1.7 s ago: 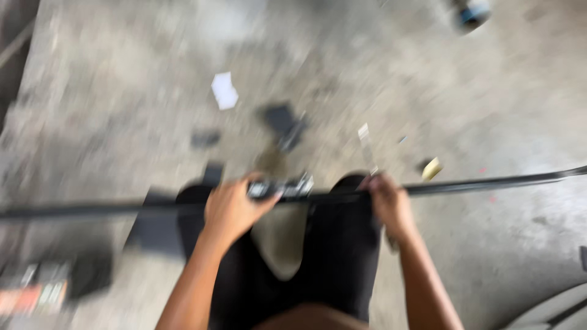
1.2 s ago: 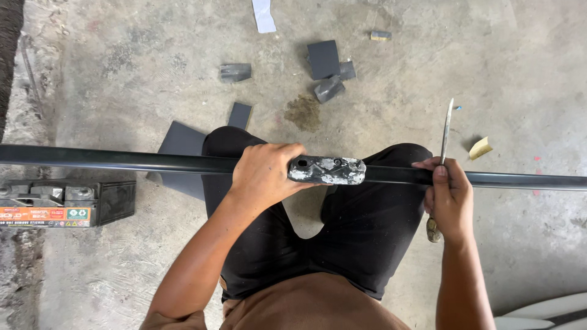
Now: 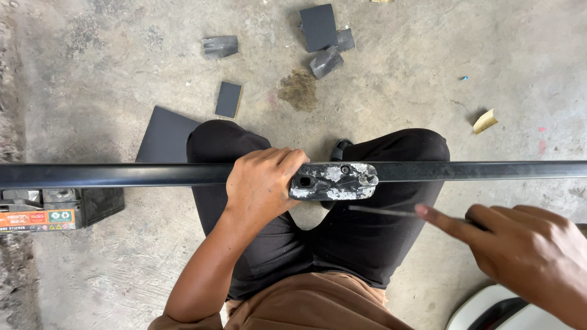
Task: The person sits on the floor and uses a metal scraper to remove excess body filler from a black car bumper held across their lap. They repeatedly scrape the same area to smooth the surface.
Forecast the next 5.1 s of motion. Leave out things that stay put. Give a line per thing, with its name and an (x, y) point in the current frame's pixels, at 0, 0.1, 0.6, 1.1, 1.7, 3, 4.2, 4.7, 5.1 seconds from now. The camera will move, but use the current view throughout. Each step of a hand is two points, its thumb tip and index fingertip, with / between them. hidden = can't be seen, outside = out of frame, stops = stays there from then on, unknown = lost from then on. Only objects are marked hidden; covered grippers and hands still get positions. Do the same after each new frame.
long black roof rail with chipped bracket: (334, 178) (334, 178) (334, 182) (334, 182) (334, 183) (334, 182) (339, 191) stops
thin metal scraper: (413, 215) (418, 218) (417, 216) (406, 214) (408, 215) (398, 213) (385, 253) (384, 250) (388, 261)
left hand: (312, 178)/(299, 168) (312, 180)/(297, 167) (313, 178)/(296, 170) (312, 179)/(297, 171) (311, 181)/(297, 172) (307, 180)/(295, 171) (296, 177)/(300, 176) stops
right hand: (491, 229)/(424, 209) (486, 228)/(425, 209) (490, 237)/(426, 209) (481, 244)/(420, 213) (474, 242)/(419, 214) (475, 249)/(415, 209) (425, 313)/(403, 266) (431, 323)/(406, 270) (434, 317)/(402, 268)

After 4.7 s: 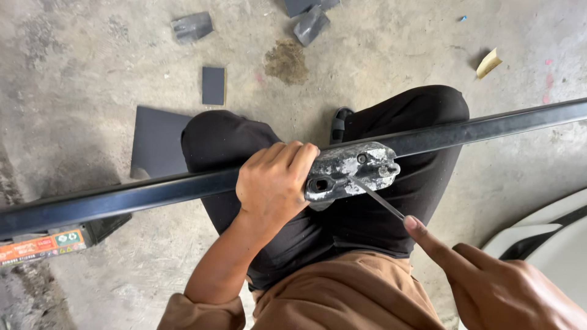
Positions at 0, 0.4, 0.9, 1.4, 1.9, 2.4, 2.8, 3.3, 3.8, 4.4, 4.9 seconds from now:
thin metal scraper: (401, 216) (406, 226) (399, 213) (422, 207) (428, 163) (415, 152) (399, 147) (415, 147) (412, 155) (416, 166) (400, 170)
left hand: (304, 162)/(307, 158) (306, 159)/(309, 155) (304, 161)/(308, 155) (310, 159)/(309, 162) (315, 162)/(314, 161) (312, 154)/(313, 169) (315, 157)/(313, 168) (313, 157)/(311, 164) (308, 162)/(310, 158) (313, 163)/(311, 158) (315, 161)/(314, 159)
right hand: (457, 280)/(426, 233) (460, 274)/(422, 231) (466, 262)/(419, 218) (488, 239)/(427, 212) (493, 142)/(437, 153) (461, 124)/(406, 152) (464, 126)/(412, 148) (477, 120)/(416, 143) (492, 142)/(427, 151) (497, 161)/(426, 162) (489, 164)/(423, 163)

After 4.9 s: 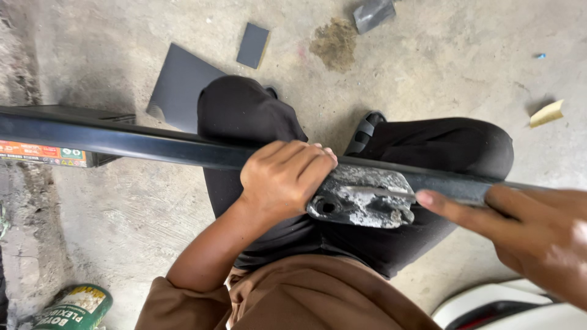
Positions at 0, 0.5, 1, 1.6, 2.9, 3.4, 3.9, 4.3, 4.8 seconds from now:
thin metal scraper: (411, 196) (408, 201) (429, 211) (427, 209) (414, 188) (396, 173) (427, 179) (416, 176) (398, 174)
left hand: (328, 162)/(328, 159) (332, 162)/(331, 164) (331, 164)/(328, 163) (330, 161)/(324, 168) (325, 154)/(317, 162) (325, 159)/(317, 163) (327, 158)/(322, 163) (327, 152)/(320, 165) (324, 153)/(315, 165)
right hand: (505, 223)/(437, 199) (497, 231)/(434, 212) (503, 230)/(438, 208) (501, 224)/(441, 204) (478, 175)/(414, 177) (482, 175)/(418, 173) (495, 179)/(435, 178) (500, 180)/(438, 176) (485, 190)/(422, 181)

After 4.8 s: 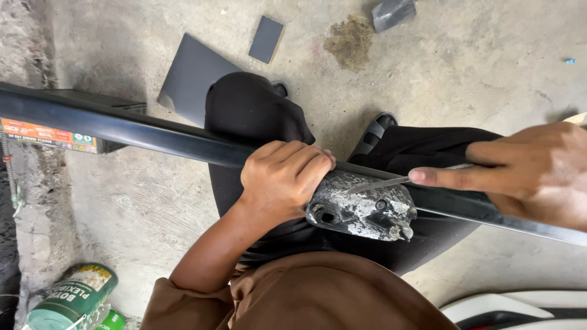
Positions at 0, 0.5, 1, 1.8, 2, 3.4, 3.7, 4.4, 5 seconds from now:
long black roof rail with chipped bracket: (364, 194) (359, 199) (356, 192) (336, 144) (320, 141) (356, 188) (355, 195) (353, 196) (350, 197)
thin metal scraper: (405, 180) (435, 216) (416, 197) (538, 178) (545, 194) (524, 254) (469, 258) (453, 260) (461, 256)
left hand: (330, 156)/(321, 167) (326, 154)/(315, 170) (329, 176)/(312, 169) (311, 123)/(330, 92) (292, 137)/(314, 105) (289, 173)/(360, 144) (286, 180)/(358, 147) (289, 170)/(361, 152) (283, 173)/(356, 150)
right hand: (495, 202)/(430, 188) (512, 233)/(452, 211) (490, 203)/(429, 191) (525, 190)/(530, 185) (543, 187)/(554, 172) (545, 266)/(530, 249) (480, 271)/(480, 270) (454, 269)/(456, 273) (472, 268)/(475, 274)

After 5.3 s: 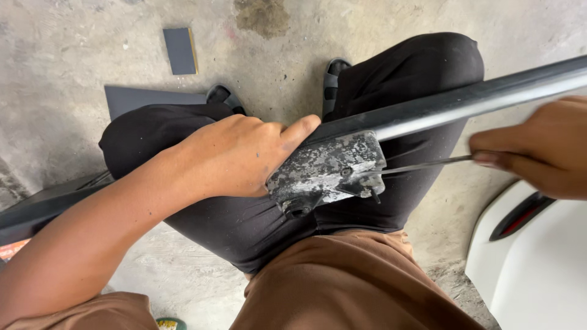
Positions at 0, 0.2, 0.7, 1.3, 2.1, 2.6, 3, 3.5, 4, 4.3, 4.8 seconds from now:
long black roof rail with chipped bracket: (325, 163) (322, 162) (310, 165) (300, 163) (301, 159) (301, 160) (307, 164) (328, 165) (319, 133) (314, 125) (321, 157)
thin metal scraper: (459, 159) (468, 156) (422, 203) (392, 188) (402, 168) (393, 193) (398, 186) (420, 175) (421, 35) (413, 32) (437, 50)
left hand: (254, 177)/(313, 115) (251, 177)/(310, 115) (249, 183)/(299, 115) (261, 181)/(295, 117) (262, 179)/(300, 112) (263, 183)/(295, 119) (256, 179)/(293, 120) (264, 175)/(314, 120) (262, 112)/(306, 85) (242, 104)/(240, 91) (235, 138)/(232, 135)
right hand: (484, 166)/(495, 172) (476, 163)/(492, 171) (465, 228)/(438, 196) (447, 229)/(410, 188) (454, 206)/(419, 163) (447, 231)/(413, 196) (473, 215)/(416, 188) (496, 193)/(447, 171) (465, 39)/(443, 21) (453, 37)/(429, 19) (463, 57)/(439, 36)

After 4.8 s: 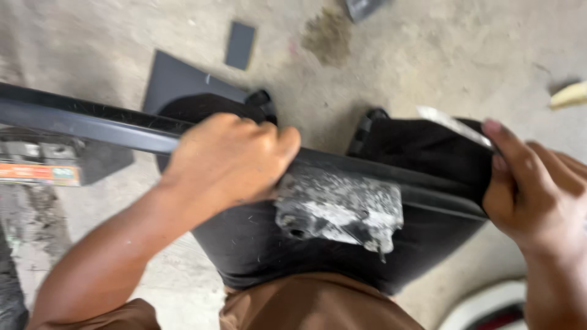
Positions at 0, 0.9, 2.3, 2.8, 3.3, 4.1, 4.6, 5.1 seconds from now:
long black roof rail with chipped bracket: (339, 197) (306, 134) (346, 182) (347, 188) (348, 192) stops
thin metal scraper: (482, 140) (375, 144) (432, 174) (413, 218) (410, 232) (411, 227) (405, 222) (388, 214)
left hand: (265, 147)/(263, 144) (279, 75)/(263, 58) (274, 111)/(281, 139) (276, 121)/(283, 147) (276, 126)/(284, 156) (274, 121)/(284, 150) (278, 120)/(287, 148) (282, 123)/(290, 151)
right hand: (503, 155)/(488, 129) (360, 161)/(358, 126) (510, 208)/(443, 176) (476, 255)/(424, 226) (476, 269)/(424, 234) (474, 265)/(421, 229) (476, 267)/(419, 226) (473, 254)/(413, 222)

